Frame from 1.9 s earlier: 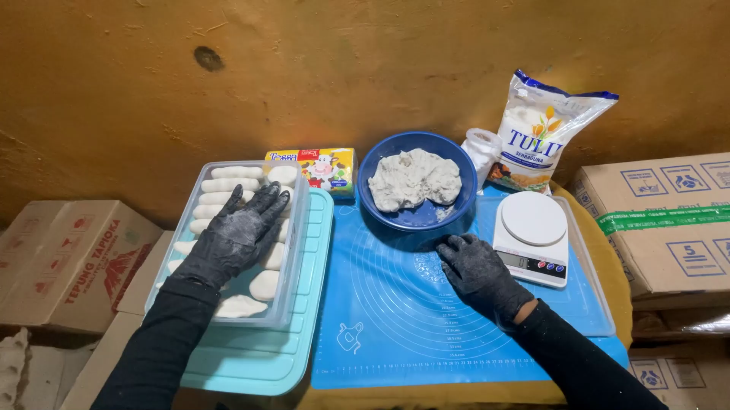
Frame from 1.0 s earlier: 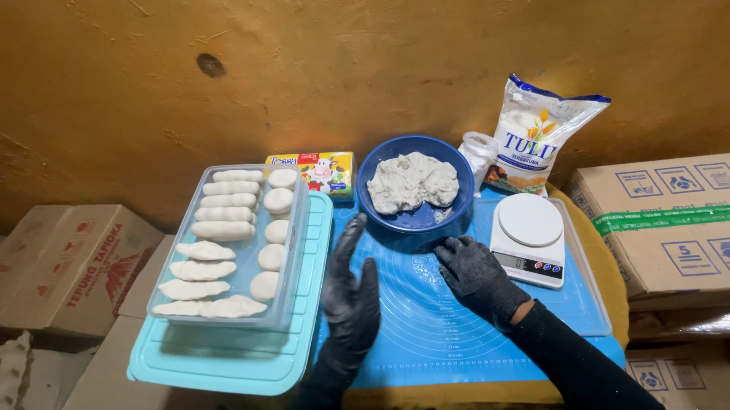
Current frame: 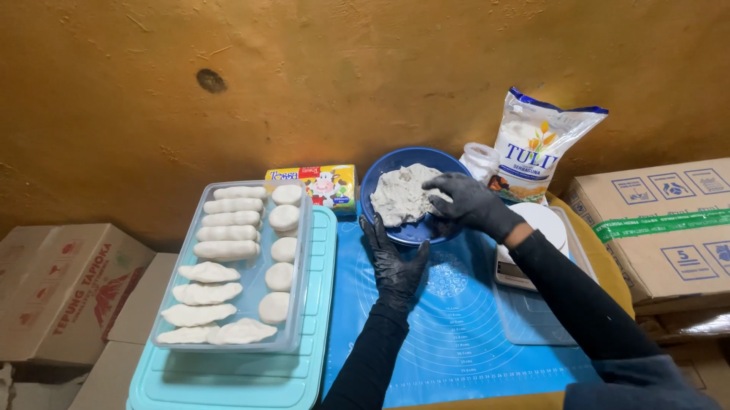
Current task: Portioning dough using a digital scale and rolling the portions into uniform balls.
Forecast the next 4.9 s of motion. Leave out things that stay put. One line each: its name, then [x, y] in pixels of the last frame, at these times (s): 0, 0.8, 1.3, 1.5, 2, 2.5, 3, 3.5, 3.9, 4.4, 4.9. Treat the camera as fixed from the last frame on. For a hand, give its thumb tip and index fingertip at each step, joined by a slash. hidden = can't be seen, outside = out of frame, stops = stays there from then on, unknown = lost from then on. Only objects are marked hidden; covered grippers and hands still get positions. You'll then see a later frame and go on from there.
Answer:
small white dough portion: hidden hidden hidden [430, 187] [446, 249] [441, 252] [438, 242] [441, 244] [475, 259] [518, 212] [521, 220]
left hand: [428, 243]/[375, 212] [429, 245]/[377, 213] [429, 244]/[376, 214] [432, 245]/[373, 215] [435, 245]/[423, 219] [451, 255]/[446, 231] [449, 251]/[440, 224] [442, 243]/[432, 228] [460, 257]/[445, 223] [420, 241]/[411, 218] [419, 243]/[413, 220]
right hand: [428, 198]/[424, 185] [384, 206]/[382, 196] [393, 225]/[391, 205] [425, 201]/[423, 174] [451, 260]/[451, 236] [442, 263]/[443, 248] [465, 251]/[470, 226] [463, 259]/[469, 230] [460, 255]/[469, 230] [518, 211]/[528, 192] [486, 214]/[507, 201]

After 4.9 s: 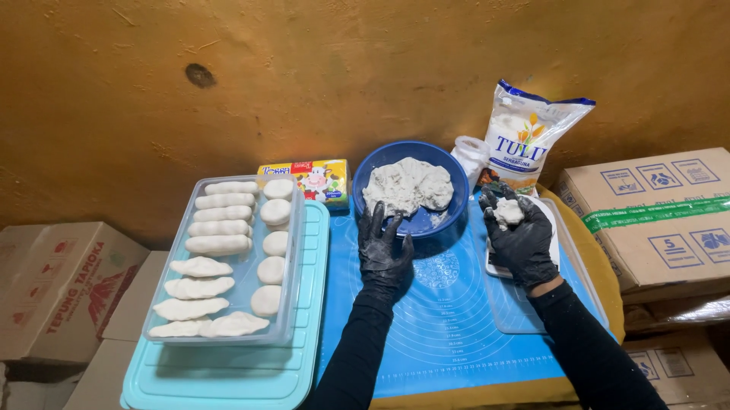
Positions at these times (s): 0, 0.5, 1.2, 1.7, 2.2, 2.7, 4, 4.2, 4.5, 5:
small white dough portion: [508, 212] [504, 210] [503, 203] [516, 225] [550, 178] [552, 217] [520, 213] stops
left hand: [408, 237]/[402, 214] [408, 237]/[401, 214] [407, 237]/[402, 215] [408, 239]/[403, 216] [405, 236]/[398, 217] [407, 237]/[399, 216] [390, 229]/[363, 206] stops
right hand: [473, 206]/[494, 192] [521, 187]/[497, 186] [518, 195]/[504, 175] [534, 187]/[517, 208] [570, 188]/[560, 165] [560, 183]/[550, 211] [552, 187]/[555, 174] stops

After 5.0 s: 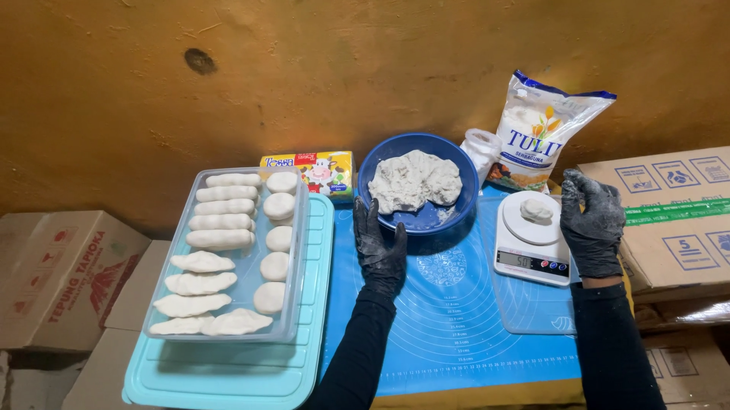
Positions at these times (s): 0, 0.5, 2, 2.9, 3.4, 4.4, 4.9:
left hand: [401, 225]/[374, 201] [400, 225]/[373, 202] [423, 236]/[395, 201] stops
right hand: [571, 185]/[574, 173] [568, 185]/[569, 175] [466, 188]/[459, 176] [416, 183]/[418, 171] [567, 205]/[573, 188] [555, 219]/[555, 202] [660, 192]/[649, 181]

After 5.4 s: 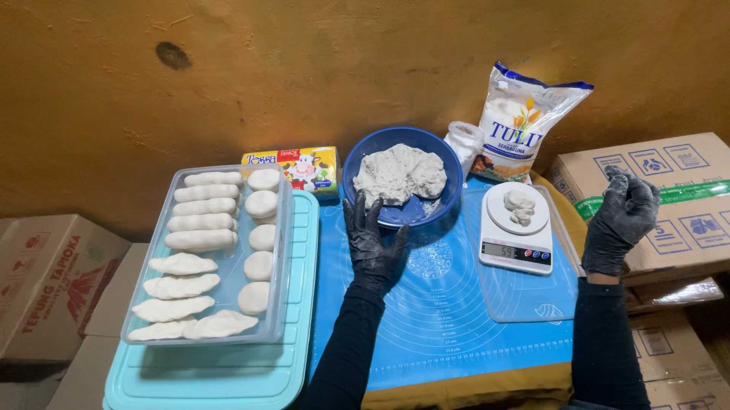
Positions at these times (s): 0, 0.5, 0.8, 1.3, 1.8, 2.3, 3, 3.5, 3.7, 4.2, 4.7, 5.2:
small white dough portion: [519, 206] [515, 203] [521, 198] [463, 228] [462, 228] [527, 200] [518, 203] [520, 204] [520, 204] [520, 201] [511, 199] [479, 218]
left hand: [406, 226]/[381, 200] [402, 229]/[379, 205] [435, 241]/[427, 218] [457, 245]/[447, 222] [445, 236]/[442, 225] [395, 218]/[392, 208] [390, 215]/[386, 202] [388, 214]/[381, 199] [389, 214]/[386, 200] [387, 211]/[384, 195] [385, 213]/[388, 202] [394, 212]/[392, 198]
right hand: [625, 182]/[612, 173] [515, 219]/[510, 182] [512, 208]/[519, 175] [453, 234]/[462, 207] [455, 234]/[458, 207] [517, 209]/[529, 187] [531, 193]/[539, 167] [549, 184]/[554, 165] [550, 184]/[553, 165] [515, 208]/[521, 182] [499, 204]/[510, 177] [473, 230]/[479, 196]

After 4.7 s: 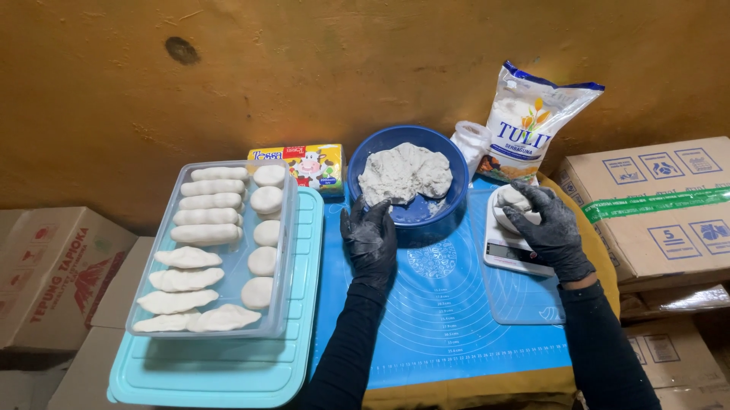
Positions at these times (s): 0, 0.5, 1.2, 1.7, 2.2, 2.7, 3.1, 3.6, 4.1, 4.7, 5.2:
small white dough portion: [516, 202] [483, 220] [463, 236] [490, 217] [529, 202] [527, 199] [527, 199] [527, 199] [526, 199] [538, 188] [494, 179]
left hand: [388, 213]/[392, 202] [397, 212]/[395, 198] [452, 241]/[446, 232] [443, 237]/[439, 229] [393, 209]/[388, 206] [378, 215]/[381, 202] [384, 209]/[381, 204] [381, 209]/[376, 209] [382, 205]/[374, 200] [394, 208]/[388, 207] [397, 215]/[395, 216]
right hand: [504, 207]/[515, 180] [477, 232]/[484, 198] [455, 251]/[462, 218] [488, 230]/[489, 195] [523, 209]/[533, 184] [543, 194]/[550, 175] [558, 189]/[558, 174] [549, 191]/[554, 175] [517, 205]/[530, 179] [531, 187]/[542, 165] [498, 158]/[488, 150]

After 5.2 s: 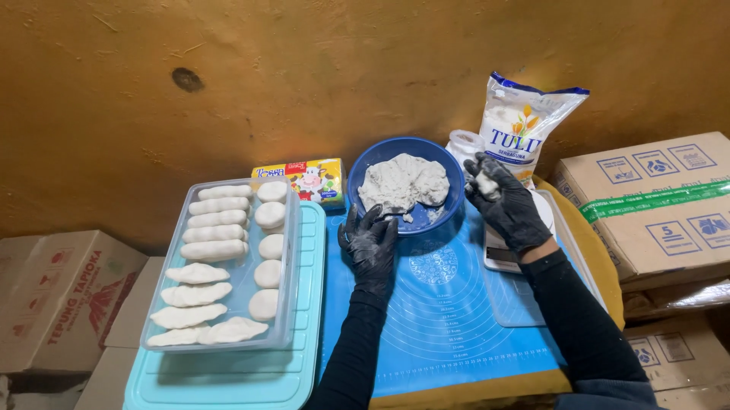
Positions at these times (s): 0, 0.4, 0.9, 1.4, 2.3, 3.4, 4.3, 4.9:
small white dough portion: [486, 183] [454, 188] [387, 224] [418, 216] [386, 226] [423, 223] [422, 225] [392, 233]
left hand: [395, 223]/[393, 224] [390, 218]/[372, 197] [387, 188]/[357, 159] [410, 194]/[392, 153] [376, 205]/[373, 171] [433, 218]/[425, 198] [422, 220]/[407, 181] [391, 208]/[373, 173]
right hand: [488, 163]/[479, 156] [458, 147]/[435, 172] [391, 221]/[386, 183] [435, 183]/[423, 153] [393, 205]/[389, 180] [404, 196]/[409, 160] [408, 209]/[408, 181] [403, 237]/[406, 185]

